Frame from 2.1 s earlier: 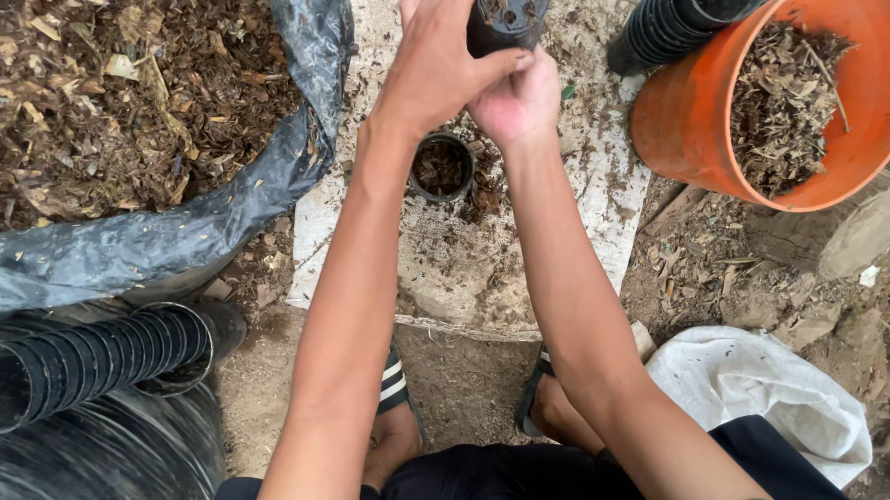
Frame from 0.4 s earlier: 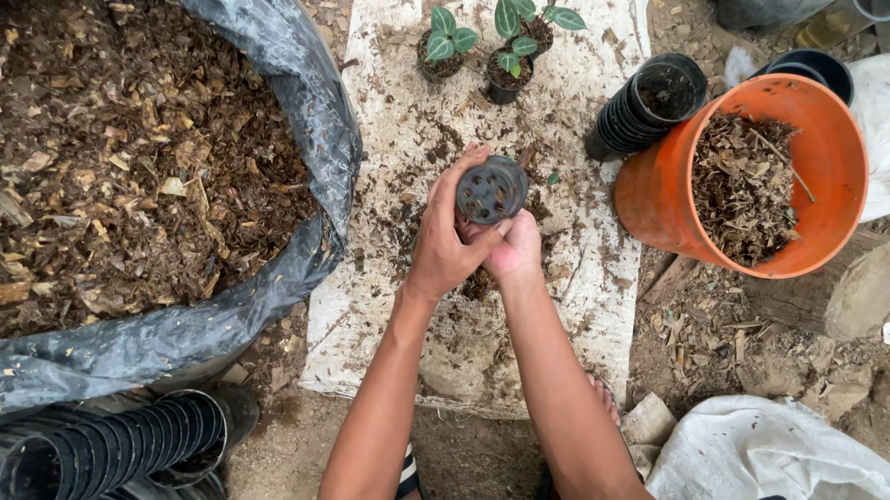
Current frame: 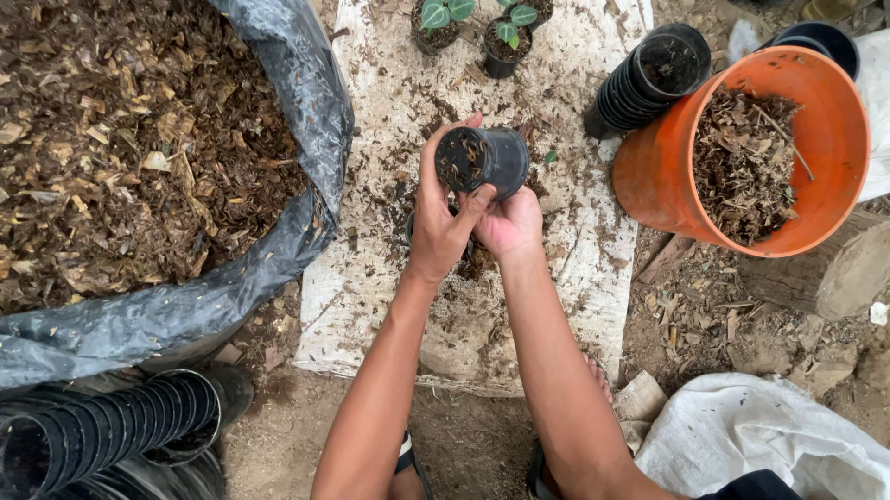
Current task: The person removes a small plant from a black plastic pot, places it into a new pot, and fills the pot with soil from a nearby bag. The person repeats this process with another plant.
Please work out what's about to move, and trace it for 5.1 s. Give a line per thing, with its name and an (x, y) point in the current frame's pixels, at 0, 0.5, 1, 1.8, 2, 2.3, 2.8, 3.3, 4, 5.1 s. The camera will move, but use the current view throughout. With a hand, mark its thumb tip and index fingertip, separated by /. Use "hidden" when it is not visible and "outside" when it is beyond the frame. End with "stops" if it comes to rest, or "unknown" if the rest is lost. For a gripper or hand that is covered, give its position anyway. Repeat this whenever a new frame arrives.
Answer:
small black plastic pot: (481, 161) (502, 171) (522, 164) (456, 186) (461, 204) (449, 212) (444, 219) (426, 236) stops
small green plant with root ball: hidden hidden hidden (608, 227) (637, 246) (655, 264) (624, 292) (609, 321) (532, 328) (450, 362)
dark green-black plastic pot: (498, 281) (498, 281) (498, 281) (498, 281) (498, 281) (498, 281) (498, 281) (499, 314) (506, 310) (459, 340)
left hand: (497, 190)/(457, 121) (543, 209)/(490, 137) (585, 212)/(525, 135) (424, 210)/(471, 177) (436, 225)/(466, 198) (432, 229)/(456, 216) (426, 231)/(448, 243) (506, 355)/(464, 294) (508, 325)/(477, 282) (418, 320)/(399, 299)
right hand: (500, 169)/(483, 155) (520, 178)/(504, 161) (546, 179)/(529, 162) (593, 209)/(569, 180) (615, 218)/(591, 191) (626, 237)/(600, 212) (608, 260)/(583, 240) (594, 280)/(572, 263) (515, 303)/(514, 283) (470, 251)/(472, 244)

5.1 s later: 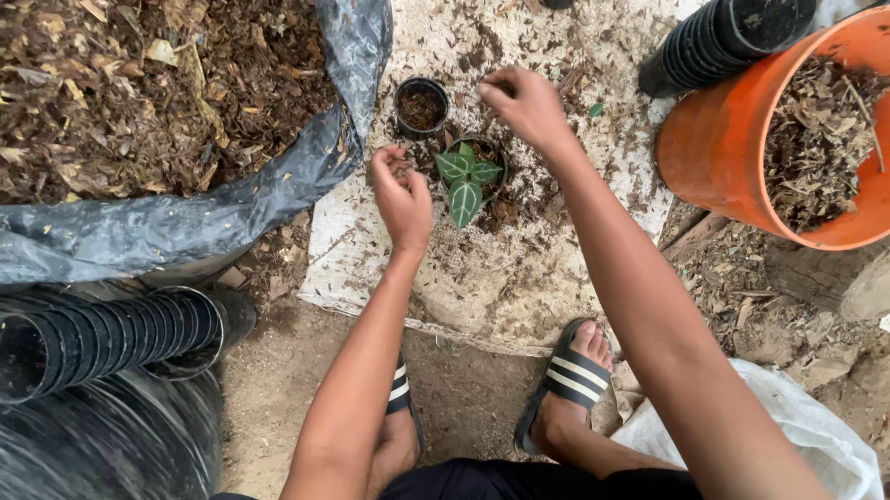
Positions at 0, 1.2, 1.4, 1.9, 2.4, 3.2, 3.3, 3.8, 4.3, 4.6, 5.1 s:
small black plastic pot: (420, 107) (536, 43) (585, 45) (580, 126) (575, 111) stops
small green plant with root ball: (466, 176) (466, 176) (466, 176) (425, 156) (425, 148) (426, 145) (434, 138) (426, 130) (418, 143) (422, 147) (415, 136)
dark green-black plastic pot: (476, 167) (476, 167) (476, 167) (446, 153) (443, 152) (442, 150) (442, 151) (438, 142) (433, 140) stops
clump of brown soil: hidden (497, 89) (497, 89) (497, 89) (497, 89) (519, 94) (516, 92) (513, 91) (473, 127) hidden hidden
left hand: (415, 166)/(399, 141) (387, 173)/(370, 118) (430, 182)/(394, 133) (438, 182)/(423, 148) (430, 174)/(408, 124) (467, 189)/(425, 136) (462, 187)/(438, 141) (459, 176)/(425, 119) (442, 155)/(414, 111) (441, 153)/(405, 102) (439, 153)/(429, 108)
right hand: (479, 93)/(482, 92) (536, 60)/(562, 5) (585, 56)/(625, 13) (583, 113)/(619, 79) (494, 102)/(502, 54) (503, 102)/(507, 71) (497, 107)/(505, 67) (497, 104)/(502, 79) (476, 141)/(469, 106) (468, 130)/(440, 105) (474, 156)/(463, 128)

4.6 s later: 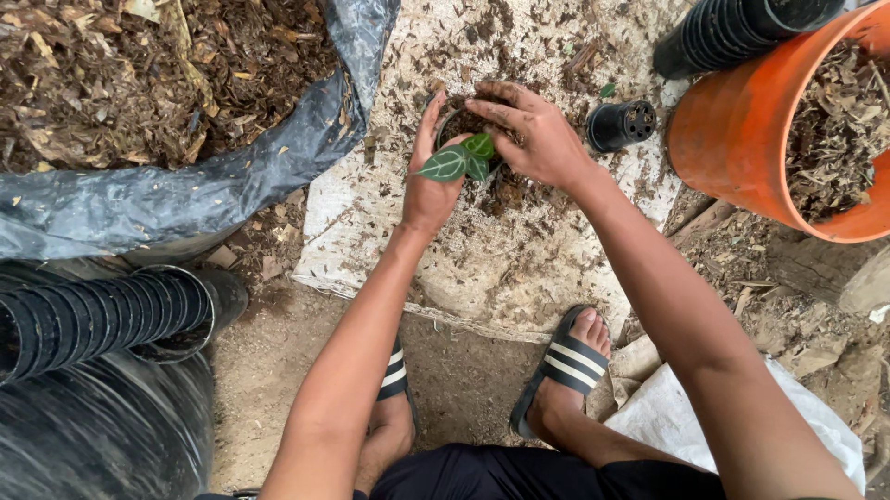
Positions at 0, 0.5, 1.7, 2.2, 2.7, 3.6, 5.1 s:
small green plant with root ball: (464, 156) (459, 145) (459, 146) (462, 140) (474, 166) (466, 123) (464, 117)
left hand: (469, 154)/(435, 100) (467, 153)/(460, 107) (452, 159)/(469, 130) (433, 126)/(435, 106) (464, 175)/(448, 108) (469, 149)/(471, 141) (454, 117)/(456, 84)
right hand: (497, 131)/(472, 105) (502, 157)/(493, 129) (491, 152)/(488, 123) (518, 137)/(492, 107) (516, 218)/(507, 185) (491, 179)/(480, 162) (493, 232)/(480, 202)

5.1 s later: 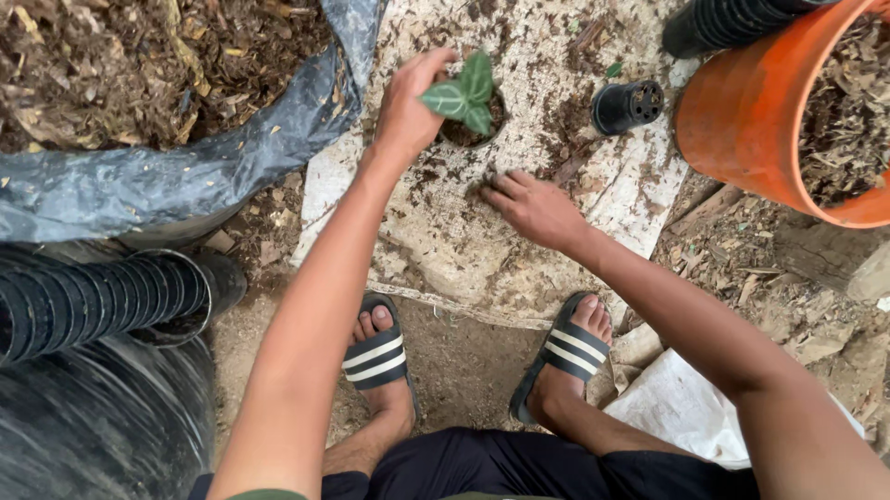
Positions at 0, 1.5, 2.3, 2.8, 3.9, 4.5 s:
small green plant with root ball: (466, 96) (491, 126) (474, 116) (425, 160) (481, 145) (477, 147)
dark green-black plastic pot: (470, 115) (476, 118) (474, 115) (433, 171) (462, 145) (463, 142)
left hand: (456, 96)/(457, 61) (477, 154)/(482, 108) (452, 131)/(447, 113) (415, 156)/(417, 141) (471, 186)/(477, 132) (473, 184)/(458, 113)
right hand: (496, 214)/(482, 184) (482, 106)/(473, 76) (558, 12)/outside (427, 116)/(423, 57) (532, 119)/(524, 100) (474, 137)/(461, 117)

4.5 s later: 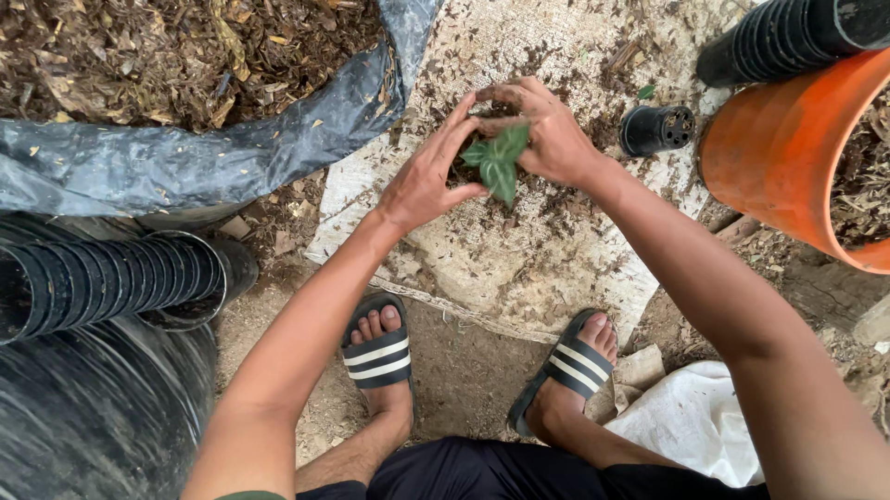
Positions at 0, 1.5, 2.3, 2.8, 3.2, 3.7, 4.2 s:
small green plant with root ball: (499, 157) (486, 142) (481, 132) (482, 123) (479, 115) (481, 128) (487, 137)
left hand: (491, 194)/(484, 120) (466, 173)/(444, 126) (461, 160)/(445, 117) (476, 152)/(458, 115) (472, 144)/(459, 121) (486, 176)/(462, 103) (483, 184)/(476, 131)
right hand: (496, 146)/(485, 125) (501, 203)/(491, 178) (565, 190)/(556, 171) (505, 195)/(498, 165) (494, 217)/(485, 182) (539, 162)/(527, 134) (515, 155)/(501, 122)

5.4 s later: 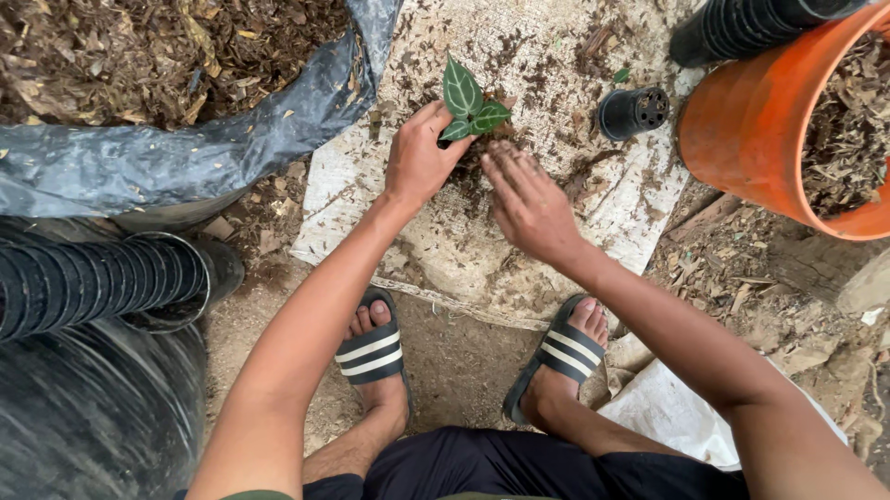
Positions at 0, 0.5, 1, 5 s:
left hand: (469, 136)/(467, 115) (463, 158)/(462, 117) (453, 142)/(442, 82) outside
right hand: (489, 188)/(485, 152) (503, 184)/(494, 164) (505, 150)/(498, 157) outside

